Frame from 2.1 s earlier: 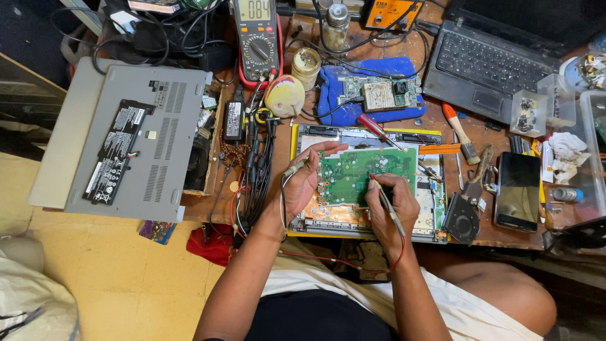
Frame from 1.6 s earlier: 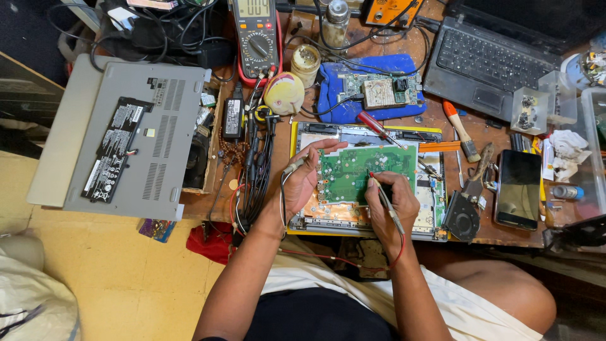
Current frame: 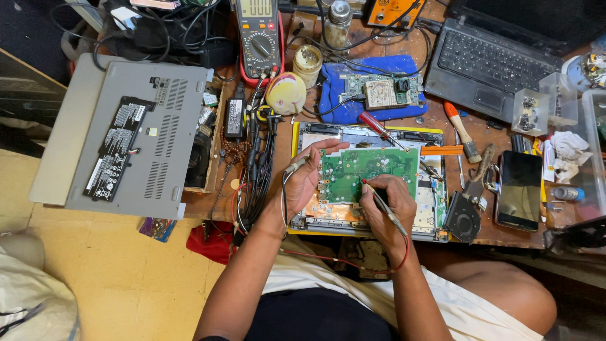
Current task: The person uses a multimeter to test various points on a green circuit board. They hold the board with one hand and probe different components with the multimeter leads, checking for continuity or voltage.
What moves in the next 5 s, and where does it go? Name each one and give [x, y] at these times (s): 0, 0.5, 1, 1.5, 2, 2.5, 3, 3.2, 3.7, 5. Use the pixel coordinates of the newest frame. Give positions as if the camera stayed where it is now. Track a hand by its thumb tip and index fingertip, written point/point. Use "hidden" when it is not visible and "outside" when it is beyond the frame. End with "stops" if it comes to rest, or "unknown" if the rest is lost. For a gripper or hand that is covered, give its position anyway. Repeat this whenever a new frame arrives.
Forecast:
red multimeter probe: [385, 207] [385, 208] [386, 208] [386, 209] [360, 209] stops
right hand: [367, 186]/[369, 186] [368, 186]/[370, 185] [367, 186]/[370, 185] [368, 186]/[370, 186] [343, 187]/[346, 185] stops

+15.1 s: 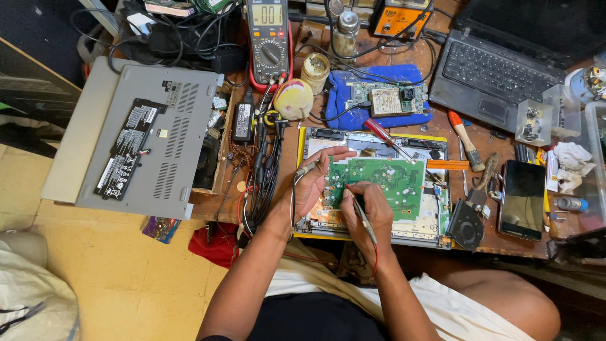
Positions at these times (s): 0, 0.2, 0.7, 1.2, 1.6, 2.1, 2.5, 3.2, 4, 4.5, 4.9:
green laptop motherboard: [374, 187] [375, 187] [374, 187] [375, 187] [376, 187] [377, 188] [397, 174] [400, 180] [401, 170] stops
red multimeter probe: [362, 215] [362, 215] [361, 215] [362, 215] [373, 217] [452, 208] [478, 221] [461, 226] [473, 228] [468, 225] [471, 222]
black multimeter probe: [307, 170] [307, 170] [307, 170] [307, 170] [306, 170] [314, 179] [328, 213] [331, 235] [297, 179] [316, 199] [319, 203]
left hand: [326, 153]/[347, 146] [326, 153]/[347, 146] [327, 154]/[348, 147] [326, 154]/[347, 147] [327, 154]/[347, 147] [332, 162]/[349, 144] [343, 179]/[349, 144] [342, 197]/[353, 174] [328, 160]/[333, 148] [356, 185]/[351, 165] [355, 203]/[346, 165]
right hand: [348, 192]/[350, 191] [348, 192]/[350, 191] [347, 192]/[347, 191] [347, 192]/[348, 190] [356, 192]/[359, 187] [437, 181]/[437, 178] [471, 180]/[469, 182] [461, 186]/[471, 191] [450, 207]/[493, 185] [448, 203]/[468, 190] [451, 196]/[464, 184]

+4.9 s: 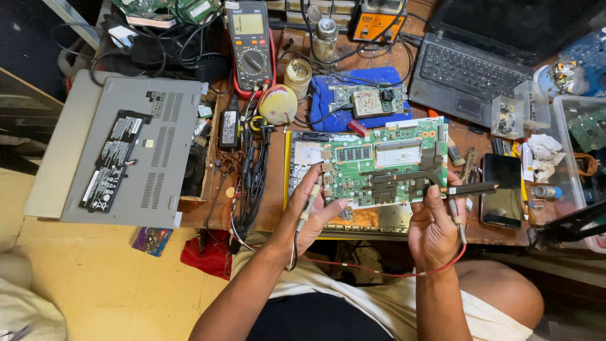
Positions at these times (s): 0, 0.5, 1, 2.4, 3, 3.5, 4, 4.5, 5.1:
green laptop motherboard: [385, 165] [382, 164] [379, 162] [375, 172] [383, 181] [384, 189] [392, 192] stops
red multimeter probe: [455, 213] [452, 211] [449, 220] [371, 232] [375, 233] [375, 225] [363, 231] stops
black multimeter probe: [309, 204] [301, 201] [298, 196] [300, 203] [304, 207] [304, 213] stops
left hand: [343, 201]/[333, 165] [338, 203]/[330, 160] [335, 200]/[329, 161] [337, 204]/[334, 170] [342, 210]/[340, 173] [345, 217]/[343, 173] stops
right hand: [435, 189]/[446, 178] [433, 189]/[442, 178] [438, 194]/[437, 188] [358, 216]/[364, 209] [359, 212]/[365, 205] [355, 206]/[361, 197] [348, 211]/[351, 202] [349, 213]/[352, 203] [351, 209]/[356, 200]

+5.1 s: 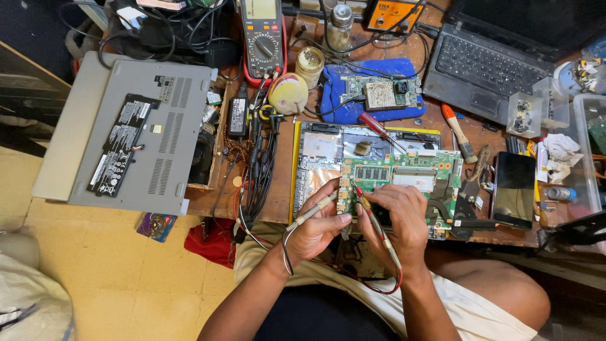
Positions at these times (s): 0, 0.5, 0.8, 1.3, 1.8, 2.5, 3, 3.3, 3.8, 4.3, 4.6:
green laptop motherboard: [400, 189] [394, 186] [387, 184] [381, 177] [380, 173] stops
red multimeter probe: [377, 226] [397, 227] [430, 202] [421, 192] [417, 189] [414, 188] [421, 193] [418, 189] [418, 187] [360, 192] [358, 191]
black multimeter probe: [313, 210] [312, 209] [308, 204] [311, 202] [301, 185] [316, 201] [320, 213] [290, 182] [298, 178] [301, 177] [304, 177]
left hand: [356, 213]/[355, 171] [352, 217]/[352, 177] [342, 215]/[341, 182] [343, 204]/[330, 170] [330, 175]/[313, 150] [314, 187]/[318, 171] [307, 202]/[318, 195] [312, 165]/[315, 150] [313, 149]/[327, 140] [321, 155]/[325, 146] [326, 155]/[327, 159]
right hand: [361, 205]/[367, 196] [380, 197]/[384, 183] [407, 176]/[447, 159] [389, 171]/[440, 155] [391, 166]/[439, 153] [395, 164]/[432, 150] [408, 164]/[446, 155] [405, 163]/[439, 151] [413, 165]/[433, 148] [349, 173]/[355, 166] [346, 173]/[350, 170]

